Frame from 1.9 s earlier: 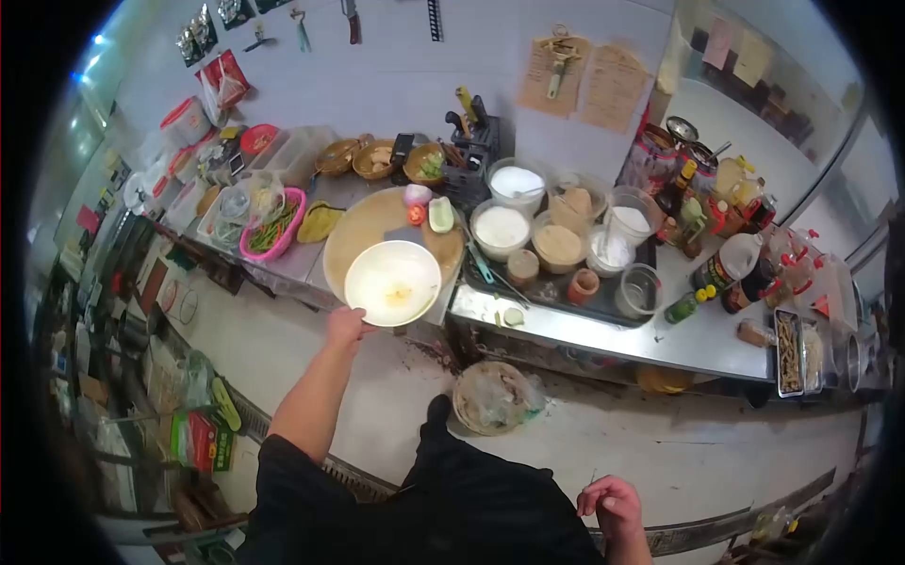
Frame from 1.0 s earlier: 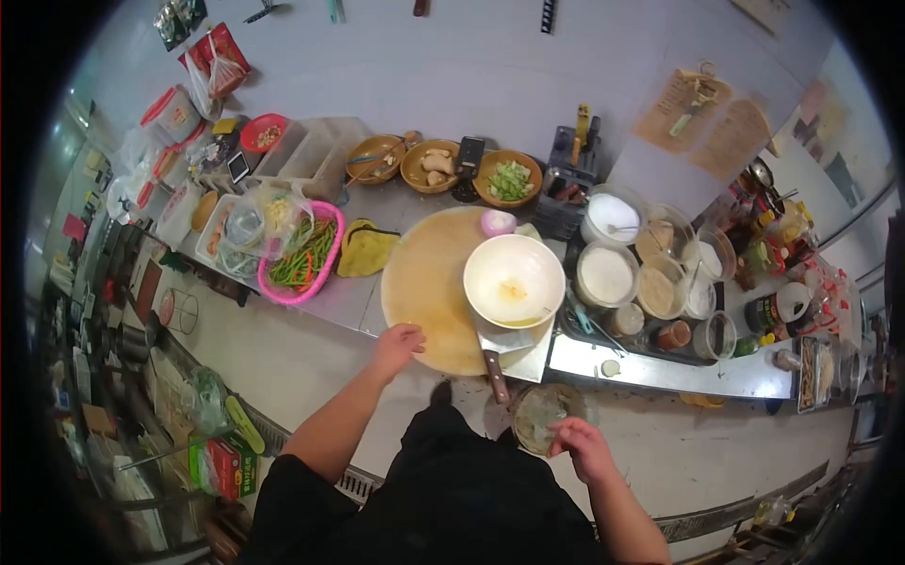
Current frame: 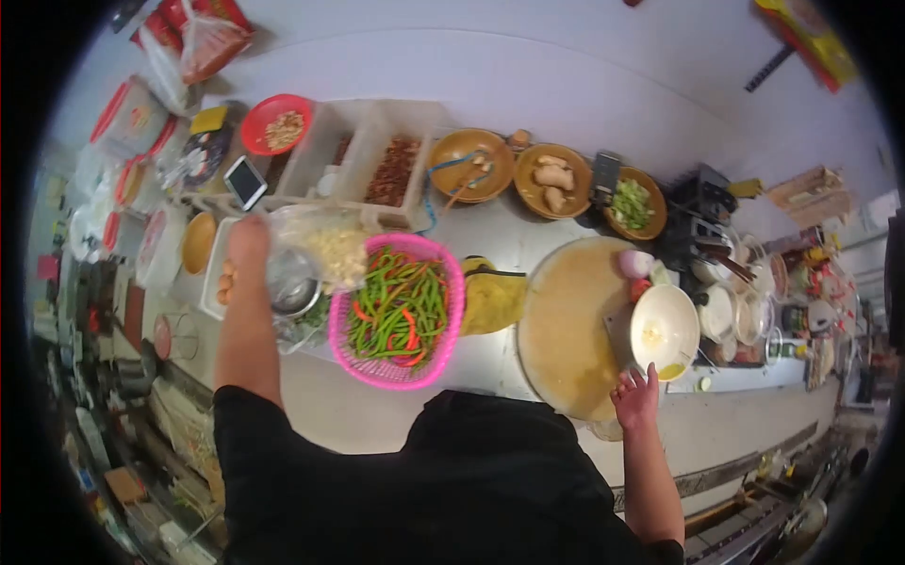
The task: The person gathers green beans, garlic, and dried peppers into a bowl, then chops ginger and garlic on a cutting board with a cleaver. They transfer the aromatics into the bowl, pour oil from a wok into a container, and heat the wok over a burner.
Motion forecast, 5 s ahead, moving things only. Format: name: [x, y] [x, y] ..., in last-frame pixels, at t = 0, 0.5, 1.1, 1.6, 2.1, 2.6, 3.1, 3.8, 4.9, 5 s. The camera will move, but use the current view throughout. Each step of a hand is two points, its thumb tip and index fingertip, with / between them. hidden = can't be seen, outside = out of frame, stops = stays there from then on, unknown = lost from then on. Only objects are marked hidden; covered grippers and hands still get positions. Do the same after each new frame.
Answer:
left hand: [257, 224]/[256, 225] [309, 241]/[297, 215] [429, 333]/[419, 290] [394, 310]/[390, 288] [406, 317]/[400, 304] [437, 296]/[442, 278] [604, 389]/[602, 375] [482, 350]/[478, 338] [305, 312]/[302, 313] [303, 308]/[298, 306]
right hand: [652, 366]/[631, 367] [667, 367]/[657, 361] [628, 386]/[621, 379] [633, 386]/[628, 380] [632, 387]/[627, 381] [632, 415]/[628, 407] [661, 419]/[653, 412] [670, 359]/[654, 361] [624, 375]/[609, 370] [622, 373]/[608, 368]

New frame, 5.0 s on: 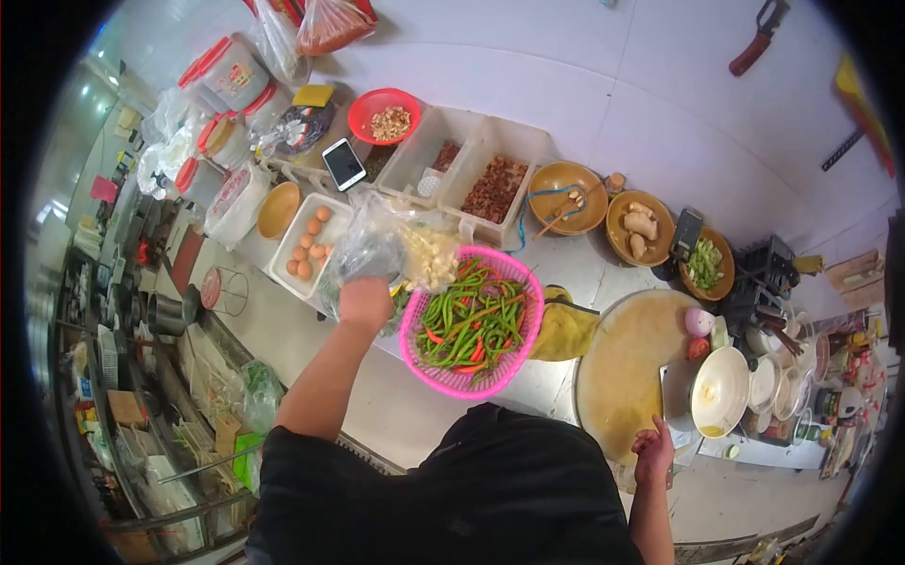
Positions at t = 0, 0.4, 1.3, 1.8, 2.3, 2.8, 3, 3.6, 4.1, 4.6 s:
small steel bowl: [371, 261] [525, 327] [600, 322] [617, 318] [644, 320] stops
handful of chopped green vegetables: [704, 263] [704, 263] [703, 257] [716, 268] [640, 319] stops
large knobbly ginger root: [639, 225] [639, 225] [639, 225] [639, 225] [639, 225] [650, 230] [649, 232] [585, 275] [577, 257] [579, 270]
small stubby ginger piece: [636, 246] [636, 246] [636, 246] [636, 246] [636, 246] [636, 246] [636, 246] [635, 250] [605, 263] [615, 270]
slender ginger piece: [641, 209] [641, 209] [641, 209] [641, 209] [641, 209] [641, 208] [639, 209] [595, 286] [586, 267] [631, 330]
left hand: [383, 297]/[378, 294] [509, 358]/[518, 348] [585, 315]/[585, 303] [608, 308]/[601, 299] [632, 297]/[625, 283] [641, 227]/[646, 207] [642, 237]/[647, 221] [583, 294]/[597, 277] [584, 274]/[586, 260] [628, 334]/[634, 316]
right hand: [666, 424]/[654, 417] [645, 394]/[624, 388] [697, 266]/[709, 246] [715, 259]/[717, 257] [651, 315]/[658, 297] [655, 328]/[661, 314] [651, 327]/[657, 312] [635, 246]/[642, 237] [612, 277]/[616, 254] [647, 437]/[657, 424]

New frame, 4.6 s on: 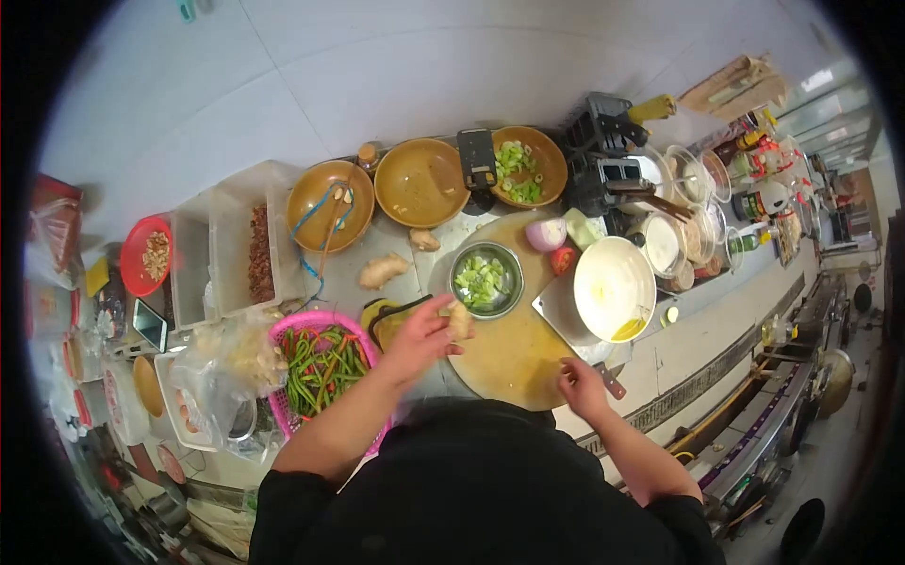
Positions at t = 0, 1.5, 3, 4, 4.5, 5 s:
cleaver with wooden handle: [568, 328] [568, 377] [564, 399] [559, 408] [556, 402] [520, 383]
slender ginger piece: [458, 319] [522, 386] [511, 379] [506, 382] stops
left hand: [453, 331]/[454, 299] [524, 398]/[534, 390] [519, 392]/[518, 383] [514, 391]/[519, 383] stops
right hand: [562, 379]/[564, 361] [605, 426]/[602, 399] [606, 445]/[594, 426] [603, 433]/[595, 427] [598, 427]/[591, 422] [561, 410]/[559, 406]

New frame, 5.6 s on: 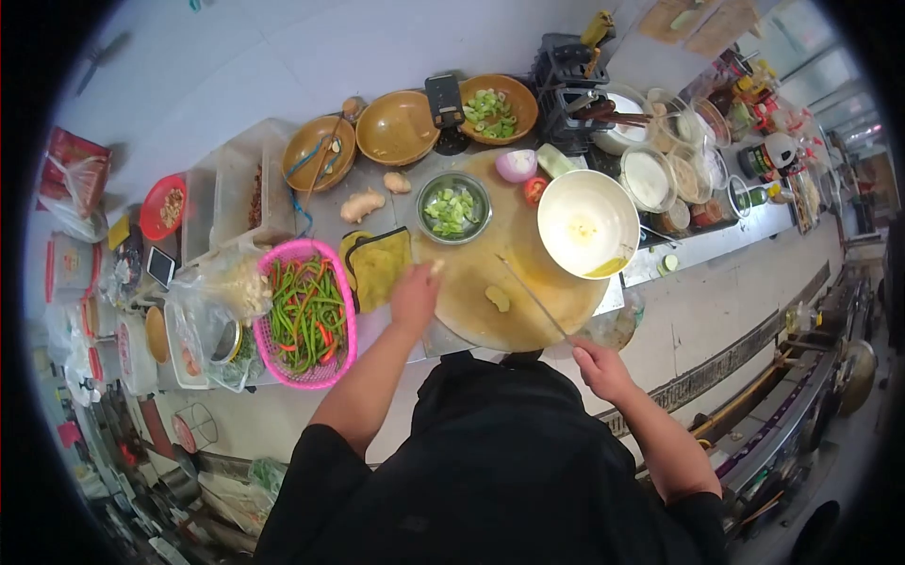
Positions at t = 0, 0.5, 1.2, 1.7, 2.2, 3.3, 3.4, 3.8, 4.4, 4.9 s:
cleaver with wooden handle: [534, 298] [556, 316] [544, 321] [531, 311] [554, 316] [561, 312] [556, 315] [538, 317] stops
bunch of cut ginger slices: [498, 298] [500, 303] [497, 311] [498, 311] [504, 304] [504, 304] [497, 308] [480, 304] stops
left hand: [438, 282]/[431, 269] [492, 316]/[491, 299] [499, 321]/[490, 312] [500, 320]/[490, 314] [510, 315]/[500, 304] [508, 315]/[504, 300] [499, 319]/[498, 300] [472, 322]/[465, 299] [467, 310]/[470, 297] [471, 306]/[469, 297]
right hand: [574, 353]/[570, 344] [589, 368]/[582, 374] [586, 351]/[584, 373] [575, 335]/[574, 356] [599, 341]/[597, 357] [604, 346]/[603, 357] [597, 350]/[600, 361] [581, 351]/[586, 360] stops

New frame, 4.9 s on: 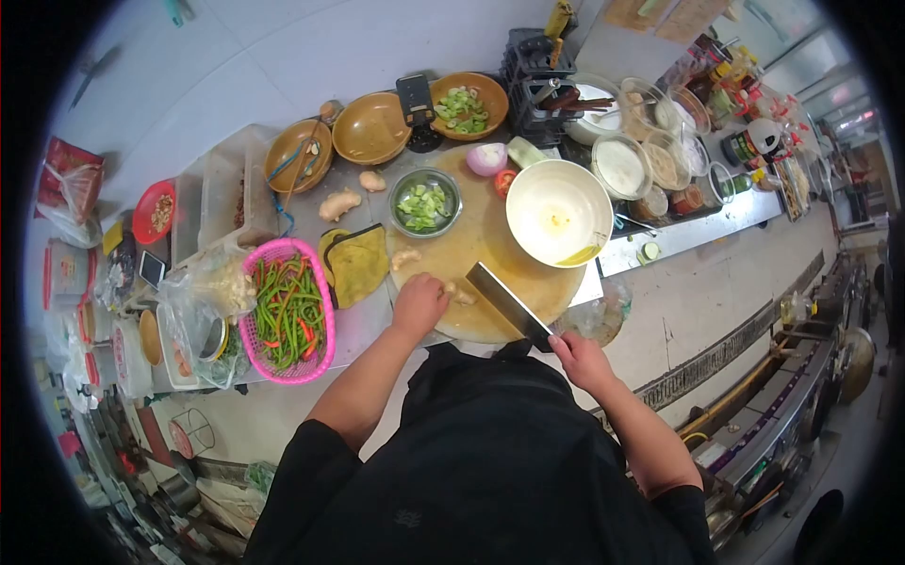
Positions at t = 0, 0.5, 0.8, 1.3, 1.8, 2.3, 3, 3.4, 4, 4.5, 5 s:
cleaver with wooden handle: [511, 305] [509, 305] [508, 310] [499, 317] [485, 310] [483, 308] [492, 318] stops
left hand: [443, 297]/[442, 289] [447, 303]/[450, 289] [460, 306]/[457, 291] [463, 312]/[469, 303] stops
right hand: [553, 340]/[561, 350] [553, 340]/[559, 350] [550, 344]/[560, 353] [542, 349]/[539, 341] [531, 344]/[534, 339] [526, 340]/[527, 336] [532, 346]/[532, 348] [532, 348]/[531, 348] [523, 341]/[523, 342] [526, 340]/[530, 346] [529, 343]/[534, 349]

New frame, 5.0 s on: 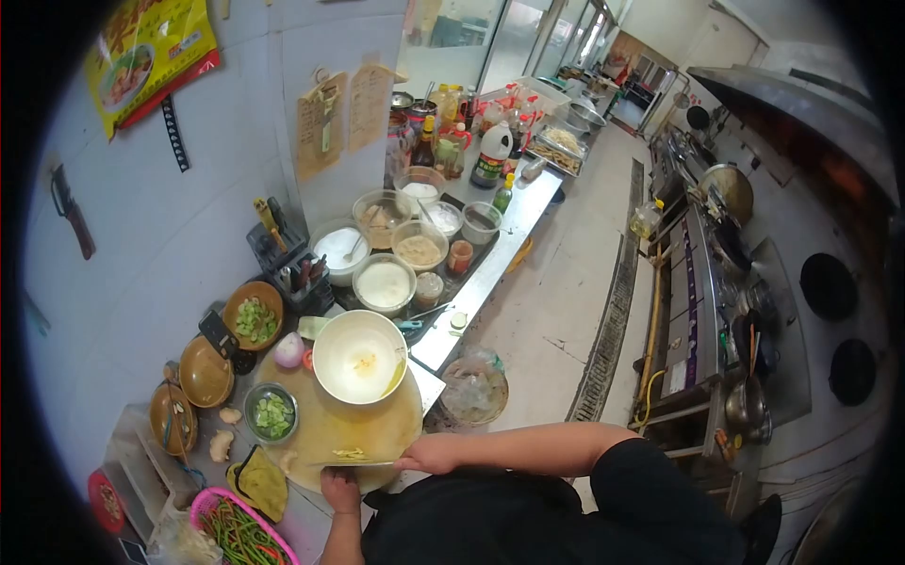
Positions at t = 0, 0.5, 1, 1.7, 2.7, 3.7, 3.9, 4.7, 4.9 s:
cleaver with wooden handle: [359, 463] [359, 464] [359, 465] [359, 464] [378, 461] [382, 446] [385, 433] [341, 442] [298, 420]
bunch of cut ginger slices: [348, 453] [348, 453] [348, 453] [348, 453] [354, 452] [353, 452] [358, 455] [308, 443] [259, 411]
left hand: [349, 472]/[346, 465] [349, 473]/[345, 467] [348, 476]/[346, 469] [351, 472]/[347, 468] [353, 449]/[328, 431] [352, 448]/[329, 441] [358, 451]/[337, 441] [294, 435]/[280, 431] [236, 406]/[245, 405]
right hand: [397, 466]/[412, 464] [397, 468]/[409, 465] [395, 469]/[405, 468] [398, 467]/[406, 465] [413, 475]/[404, 447] [428, 444]/[442, 458] [432, 433]/[450, 445] [380, 434]/[402, 450] [346, 425]/[364, 445]

